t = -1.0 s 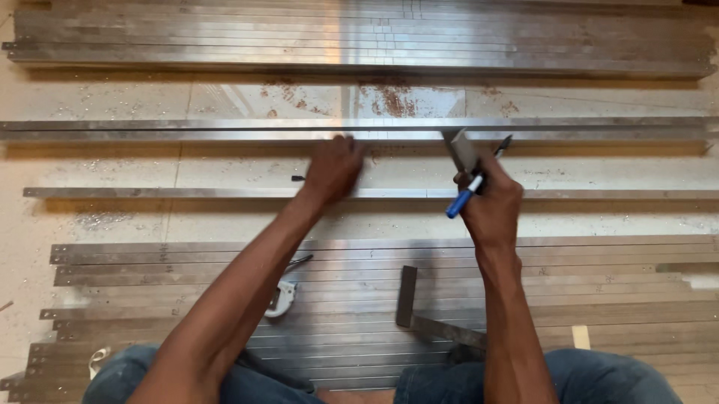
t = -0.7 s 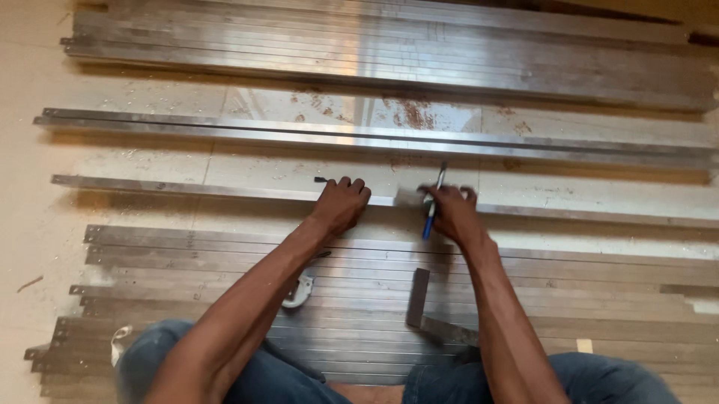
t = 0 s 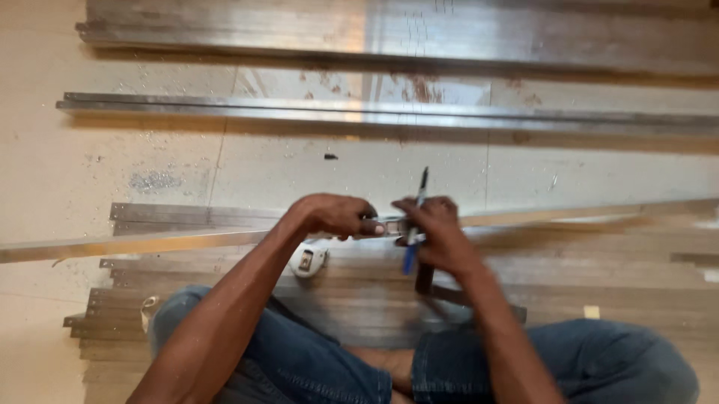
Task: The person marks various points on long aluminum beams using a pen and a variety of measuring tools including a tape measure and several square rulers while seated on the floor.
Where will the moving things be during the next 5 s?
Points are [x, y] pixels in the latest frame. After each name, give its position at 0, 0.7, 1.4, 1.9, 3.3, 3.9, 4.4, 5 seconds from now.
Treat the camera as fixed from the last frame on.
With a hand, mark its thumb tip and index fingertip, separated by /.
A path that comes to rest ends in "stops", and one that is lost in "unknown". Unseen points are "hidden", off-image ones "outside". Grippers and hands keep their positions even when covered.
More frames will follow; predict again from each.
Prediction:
long aluminum beam: [376, 228] [381, 216] [383, 216] [384, 216] [386, 217] [382, 210] [385, 202] [386, 204]
blue and white marker pen: [416, 221] [484, 226] [468, 230] [463, 240] [448, 251] [493, 230] [463, 200] [458, 212]
small metal marking template: [395, 226] [412, 214] [413, 213] [423, 214] [422, 214] [418, 206] stops
left hand: [389, 233]/[371, 233] [391, 220]/[371, 228] [398, 212]/[370, 230] [397, 218]/[372, 229] [402, 218]/[375, 229] [399, 212]/[379, 219] [400, 217]/[391, 195] [400, 219]/[395, 193]
right hand: [400, 237]/[396, 203] [475, 209]/[455, 193] [443, 217]/[439, 202] [436, 226]/[427, 218] [436, 231]/[434, 222] [463, 211]/[460, 201] [428, 198]/[425, 194] [427, 206]/[429, 196]

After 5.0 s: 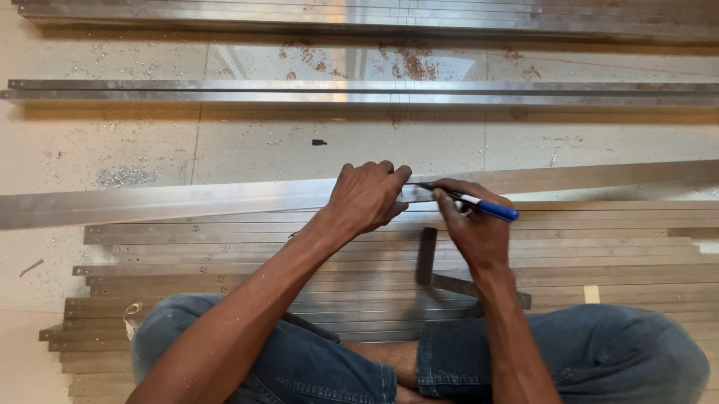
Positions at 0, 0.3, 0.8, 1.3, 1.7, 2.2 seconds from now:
long aluminum beam: [388, 190] [389, 191] [388, 190] [388, 189] [390, 187] [382, 172]
blue and white marker pen: [467, 200] [488, 192] [470, 171] [471, 200] [521, 187] [452, 194]
left hand: [403, 206]/[398, 178] [402, 206]/[398, 178] [403, 207]/[401, 177] [403, 208]/[399, 177] [402, 205]/[398, 176] [363, 174]/[376, 157]
right hand: [435, 194]/[436, 183] [461, 185]/[462, 177] [438, 176]/[434, 187] [437, 193]/[437, 180] [470, 184]/[465, 179] [444, 200]/[440, 165]

